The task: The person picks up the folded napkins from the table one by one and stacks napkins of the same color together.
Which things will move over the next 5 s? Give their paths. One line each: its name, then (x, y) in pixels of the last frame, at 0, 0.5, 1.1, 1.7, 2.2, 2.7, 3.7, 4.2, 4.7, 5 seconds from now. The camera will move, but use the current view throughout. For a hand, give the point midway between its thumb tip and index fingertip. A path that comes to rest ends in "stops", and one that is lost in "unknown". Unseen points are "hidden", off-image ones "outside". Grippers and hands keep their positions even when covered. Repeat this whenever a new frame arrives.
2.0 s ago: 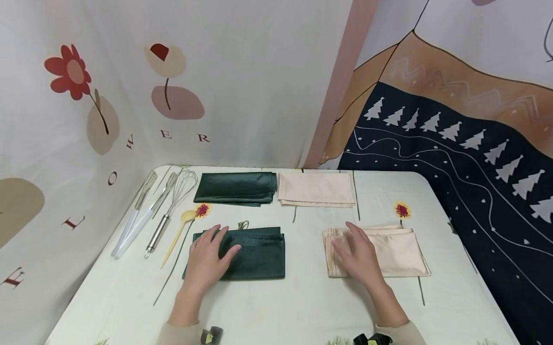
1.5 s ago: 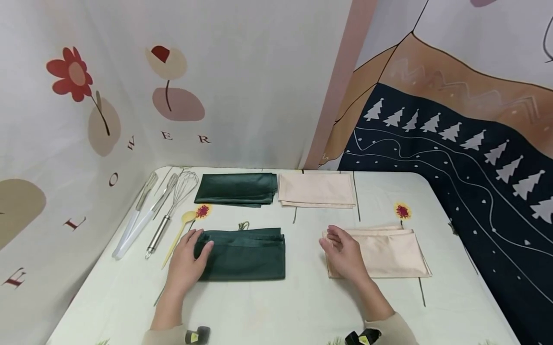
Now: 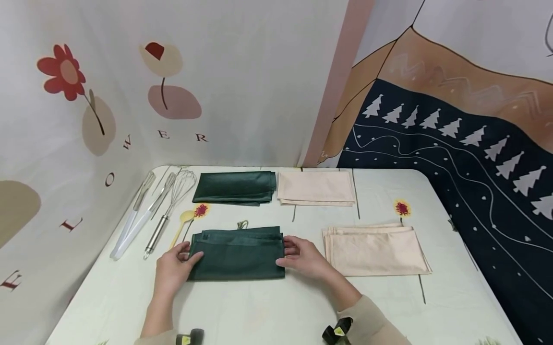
folded dark green napkin: (236, 254) (237, 254) (237, 254) (236, 254) (236, 254) (238, 252) (245, 233) (246, 221) (244, 210) (240, 202)
left hand: (187, 250) (193, 247) (194, 245) (192, 246) (186, 249) (189, 250) (199, 230) (200, 218) (198, 205) (196, 197)
right hand: (272, 249) (268, 251) (264, 249) (261, 245) (263, 259) (263, 255) (273, 239) (273, 227) (269, 213) (266, 206)

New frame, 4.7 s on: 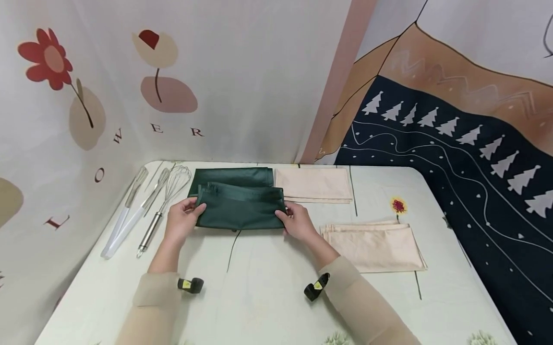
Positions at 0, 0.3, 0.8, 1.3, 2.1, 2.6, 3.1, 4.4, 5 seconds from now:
folded dark green napkin: (241, 207) (237, 199) (235, 189) (235, 182) (232, 182) stops
left hand: (194, 201) (191, 194) (191, 184) (190, 178) (187, 179) (183, 182) (183, 183) (215, 204) (227, 214)
right hand: (267, 210) (264, 203) (262, 191) (259, 181) (261, 182) (259, 187) (260, 187) (298, 198) (313, 209)

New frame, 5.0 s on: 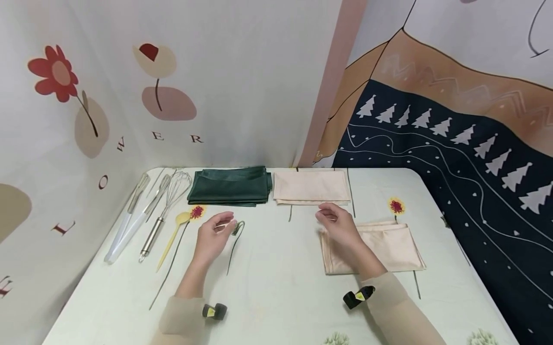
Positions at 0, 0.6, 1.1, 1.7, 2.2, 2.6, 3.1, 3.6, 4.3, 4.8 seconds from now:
left hand: (226, 218) (247, 226) (262, 228) (290, 230) (300, 228) (309, 229) (316, 229) (325, 232) (328, 238) (320, 232)
right hand: (310, 211) (330, 219) (347, 220) (368, 218) (386, 216) (396, 217) (398, 221) (393, 221) (392, 226) (397, 251)

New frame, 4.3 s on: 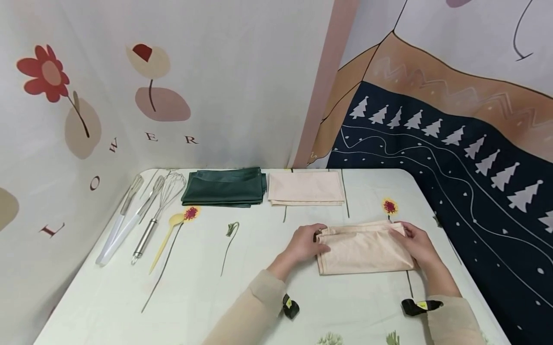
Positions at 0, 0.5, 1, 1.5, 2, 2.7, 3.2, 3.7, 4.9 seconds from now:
folded pale pink napkin: (365, 248) (365, 249) (365, 250) (365, 250) (365, 250) (359, 238) (347, 222) (332, 207) (309, 183)
left hand: (322, 238) (314, 232) (319, 252) (322, 254) (320, 251) (315, 238) (302, 221) (288, 205) (269, 182)
right hand: (385, 226) (390, 250) (391, 258) (391, 259) (393, 258) (389, 246) (375, 229) (359, 214) (335, 187)

